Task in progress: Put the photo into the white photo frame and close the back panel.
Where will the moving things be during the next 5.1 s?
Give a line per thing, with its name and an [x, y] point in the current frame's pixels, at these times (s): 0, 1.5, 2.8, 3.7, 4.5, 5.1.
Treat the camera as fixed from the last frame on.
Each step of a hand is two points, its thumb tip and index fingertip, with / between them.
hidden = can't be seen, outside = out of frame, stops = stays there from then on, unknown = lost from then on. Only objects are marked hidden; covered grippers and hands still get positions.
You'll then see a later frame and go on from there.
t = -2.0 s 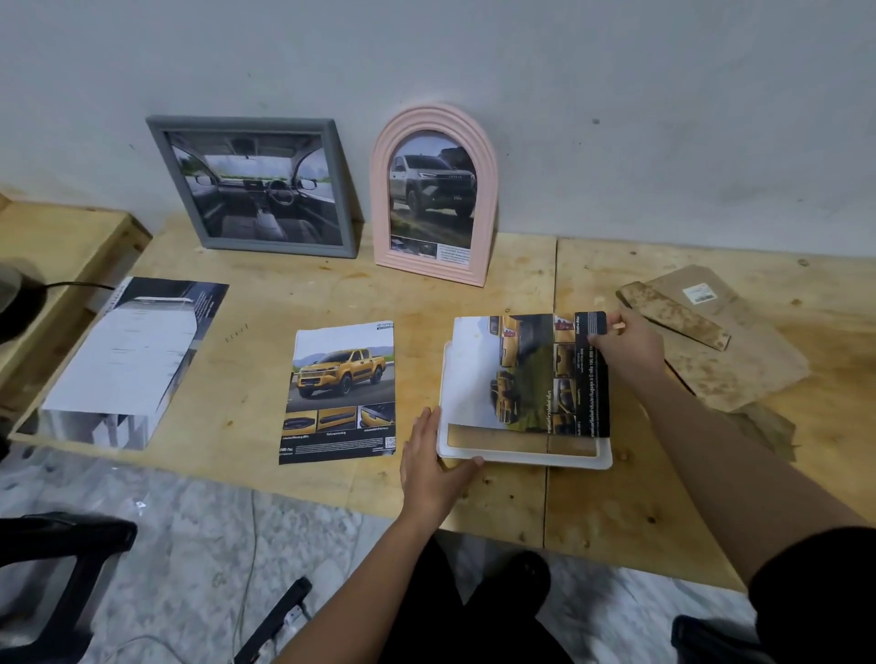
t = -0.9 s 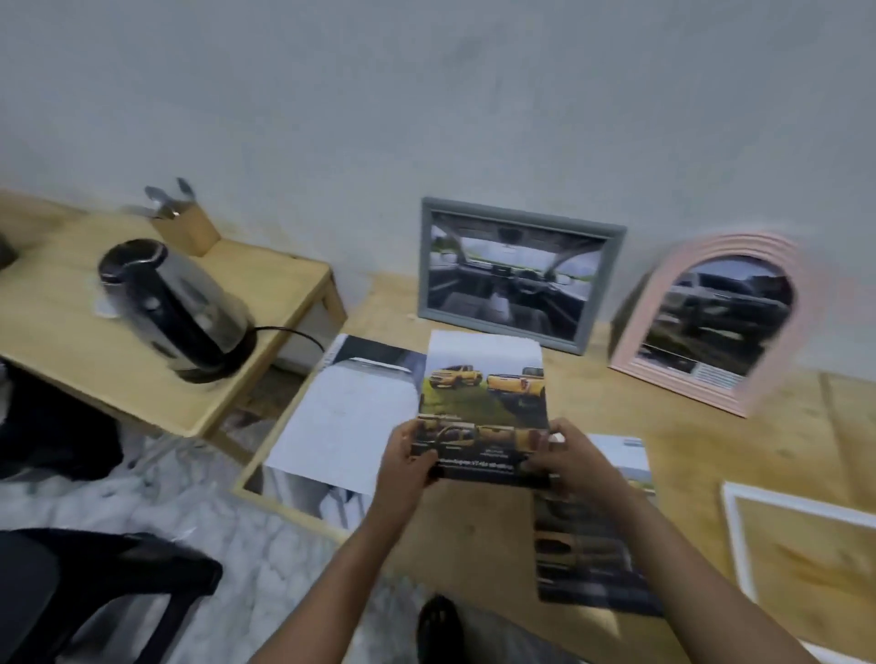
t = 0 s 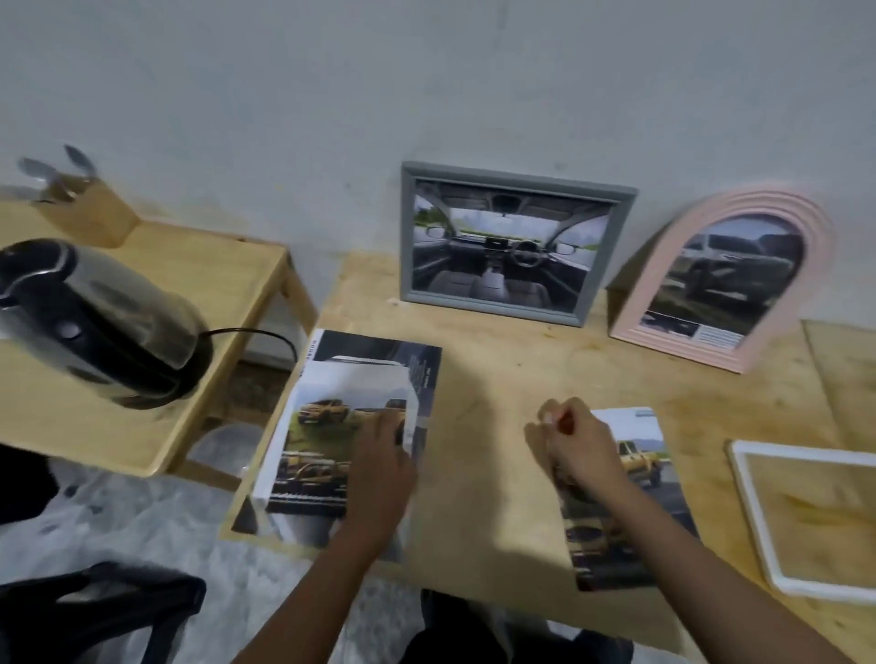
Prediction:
printed photo of two yellow trucks: [339, 438] [410, 451] stops
printed photo of one yellow truck: [627, 496] [841, 543] [871, 551] outside outside outside
white photo frame: [821, 520] [821, 520] [858, 546] outside outside outside
left hand: [398, 445]/[403, 416] [793, 536]/[771, 496] [832, 538]/[778, 456] [841, 553]/[769, 474] outside/[822, 469] [803, 548]/[781, 507]
right hand: [545, 424]/[556, 428] outside/[864, 592] outside outside outside outside

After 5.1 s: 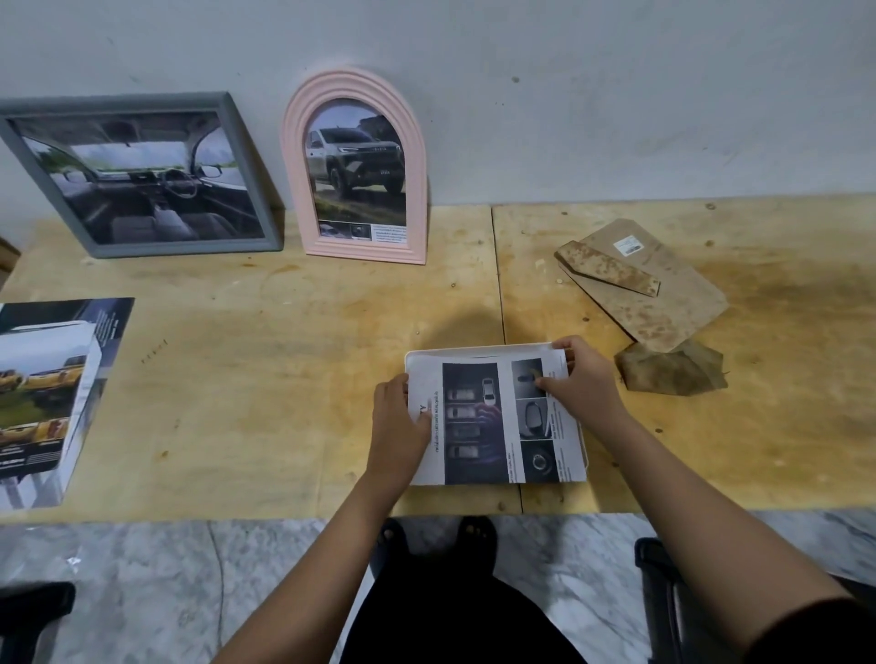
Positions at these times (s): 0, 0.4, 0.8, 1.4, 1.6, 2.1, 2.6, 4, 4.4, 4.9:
printed photo of one yellow truck: [493, 418] [494, 410] [493, 408] [488, 403] [490, 402] [475, 422] [475, 422] [475, 422] hidden hidden
brown back panel with stand: [642, 283] [642, 283] [642, 283] [642, 283] [642, 283] [644, 280] [644, 291] [482, 388] [480, 398] [484, 398]
left hand: [426, 405]/[416, 375] [422, 403]/[409, 366] [418, 408]/[401, 372] [416, 394]/[403, 360] [415, 390]/[402, 356] [507, 300]/[499, 273] [629, 295]/[621, 293] [417, 377]/[397, 337] [416, 399]/[399, 354] [425, 401]/[402, 364]
right hand: [539, 382]/[553, 353] [551, 363]/[549, 335] [542, 358]/[545, 324] [551, 387]/[562, 363] [548, 383]/[563, 364] [682, 282]/[696, 269] [708, 302]/[711, 291] [535, 433]/[554, 396] [542, 439]/[561, 396] [542, 443]/[562, 397]

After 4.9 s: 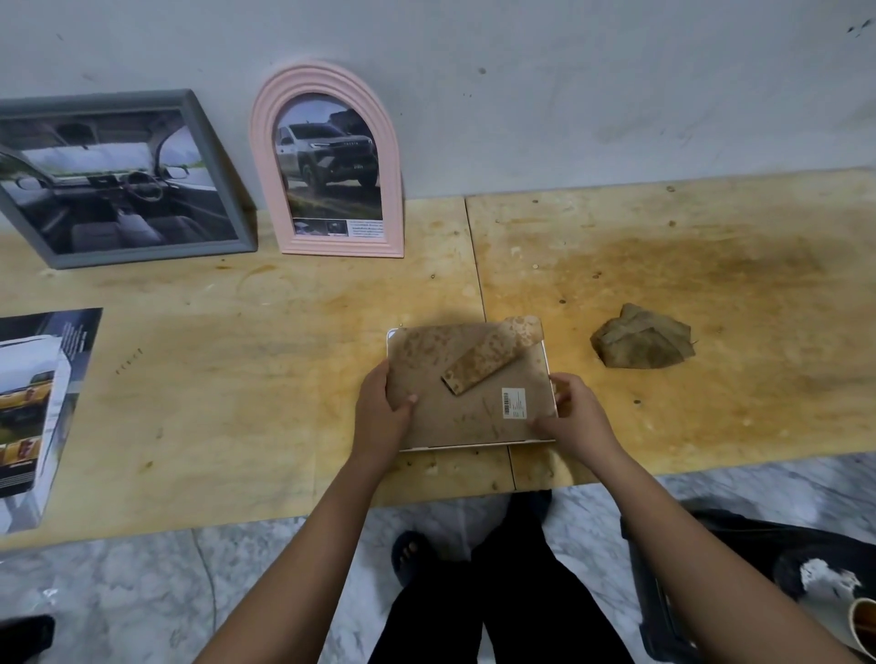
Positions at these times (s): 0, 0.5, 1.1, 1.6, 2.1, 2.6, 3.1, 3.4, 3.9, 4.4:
left hand: [414, 392]/[389, 356] [420, 390]/[393, 340] [398, 336]/[390, 332] [403, 345]/[395, 340] [443, 426]/[402, 364] [439, 425]/[396, 354] [432, 425]/[445, 346] [420, 436]/[444, 349] [427, 413]/[445, 347] [408, 346]/[402, 324]
right hand: [529, 423]/[545, 378] [521, 399]/[541, 342] [537, 338]/[541, 344] [540, 349]/[546, 349] [516, 431]/[540, 361] [514, 420]/[549, 353] [511, 420]/[543, 337] [506, 426]/[526, 359] [512, 421]/[519, 363] [504, 446]/[516, 407]

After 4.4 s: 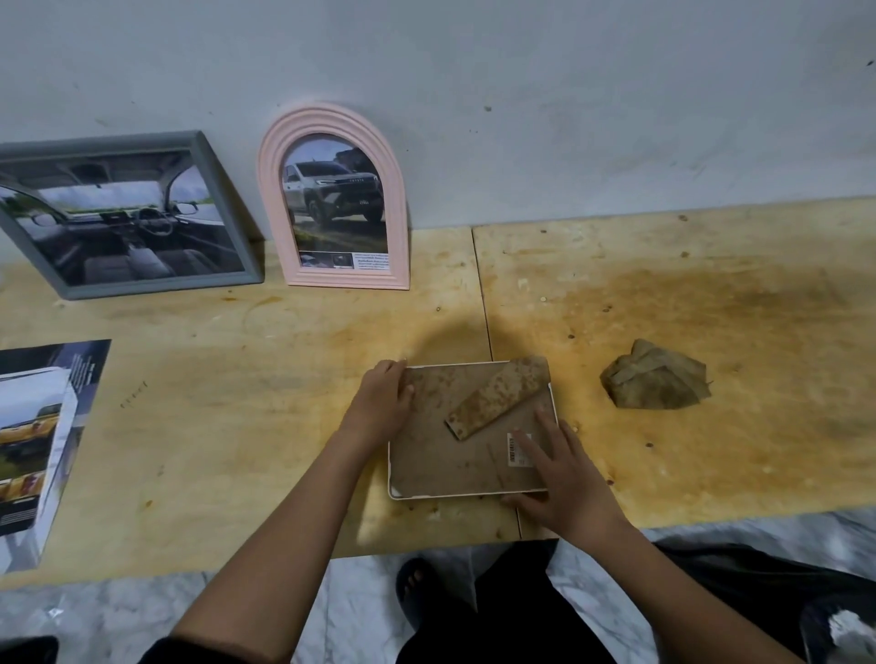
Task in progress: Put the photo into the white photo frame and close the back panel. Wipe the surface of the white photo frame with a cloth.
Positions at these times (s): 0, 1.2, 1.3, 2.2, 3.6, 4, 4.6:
printed photo of one yellow truck: hidden [502, 373] [506, 361] [554, 370] stops
white photo frame: [472, 429] [498, 380] [500, 369] [528, 369] stops
brown cloth: [654, 376] [654, 376] [654, 376] [637, 355] outside outside outside
left hand: [409, 382]/[403, 359] [391, 341]/[410, 351] [390, 344]/[401, 347] [466, 450]/[436, 428] outside outside outside
right hand: [505, 491]/[519, 447] [564, 386]/[551, 403] [562, 377]/[555, 393] [607, 320]/[621, 329] outside outside outside

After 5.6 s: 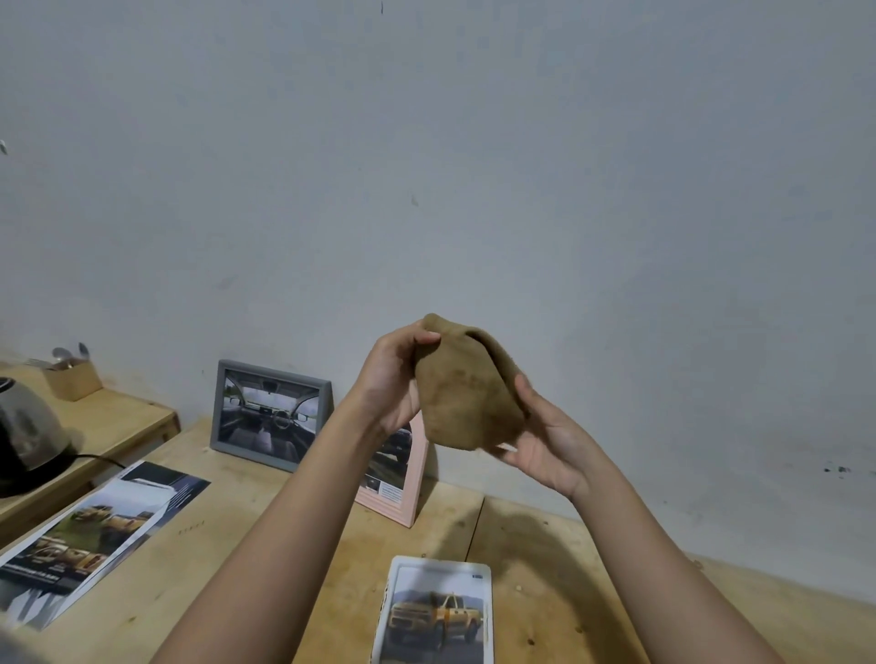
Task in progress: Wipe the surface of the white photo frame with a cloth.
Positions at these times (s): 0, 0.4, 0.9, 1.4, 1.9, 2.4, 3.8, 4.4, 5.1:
printed photo of one yellow truck: [435, 620] [435, 620] [435, 620] [435, 620] [435, 620] [435, 620] [422, 635] [429, 634] [430, 638]
white photo frame: [435, 619] [435, 619] [435, 619] [435, 619] [435, 619] [435, 619] [433, 644] stops
brown cloth: [467, 385] [477, 395] [491, 421] [480, 436] [505, 534] [359, 588] [402, 555] [467, 558] outside
left hand: [439, 338]/[453, 332] [434, 355]/[452, 342] [466, 405]/[451, 375] [475, 389]/[470, 387] [386, 569]/[392, 582] outside [376, 662]/outside outside outside
right hand: [512, 376]/[481, 384] [521, 359]/[497, 362] [524, 392]/[529, 385] [522, 426]/[519, 422] [538, 508]/[498, 499] [380, 610]/[350, 585] [407, 572]/[397, 561] [482, 574]/[465, 558] [502, 647]/[501, 637]

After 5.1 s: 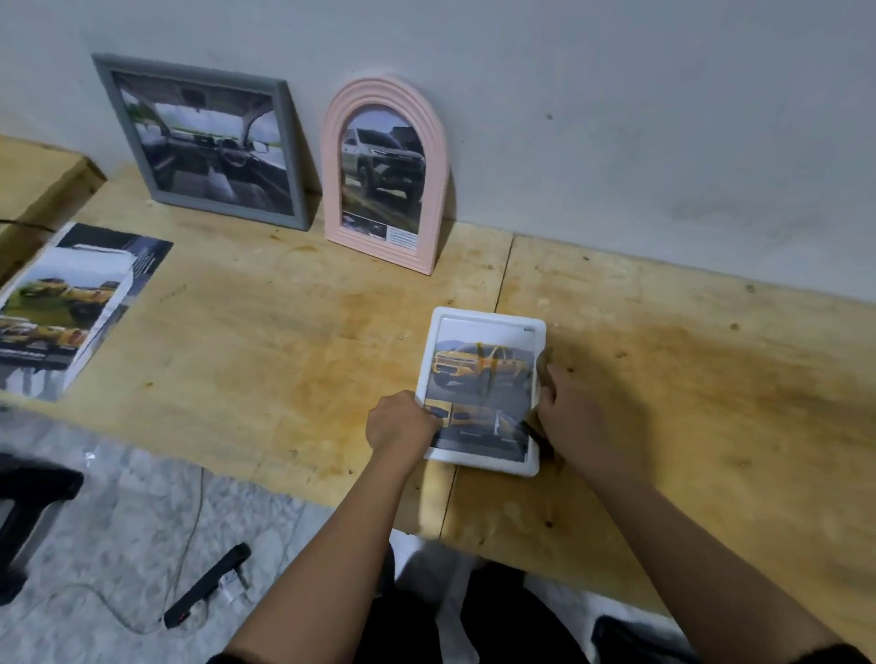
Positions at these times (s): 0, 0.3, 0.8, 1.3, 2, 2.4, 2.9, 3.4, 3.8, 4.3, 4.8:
printed photo of one yellow truck: [482, 389] [475, 390] [459, 393] [451, 392] [462, 395] stops
white photo frame: [482, 389] [476, 390] [462, 391] [456, 392] [467, 396] stops
brown cloth: [542, 404] [544, 456] [519, 467] [520, 489] [520, 349] [483, 308] [420, 316] [499, 336] [500, 345] [449, 388] [513, 438]
left hand: [425, 409]/[417, 411] [424, 416]/[416, 419] [428, 445]/[429, 440] [440, 429]/[431, 446] [413, 434]/[403, 390] [416, 433]/[405, 385] [423, 434]/[400, 380] [418, 427]/[399, 383] stops
right hand: [547, 382]/[542, 372] [526, 480]/[536, 448] [498, 481]/[516, 448] [549, 464]/[533, 446] [501, 353]/[517, 322] [468, 322]/[461, 303] [429, 345]/[390, 327] [513, 333]/[511, 302] [474, 363]/[485, 333] [453, 389]/[430, 389] [490, 409]/[494, 432]

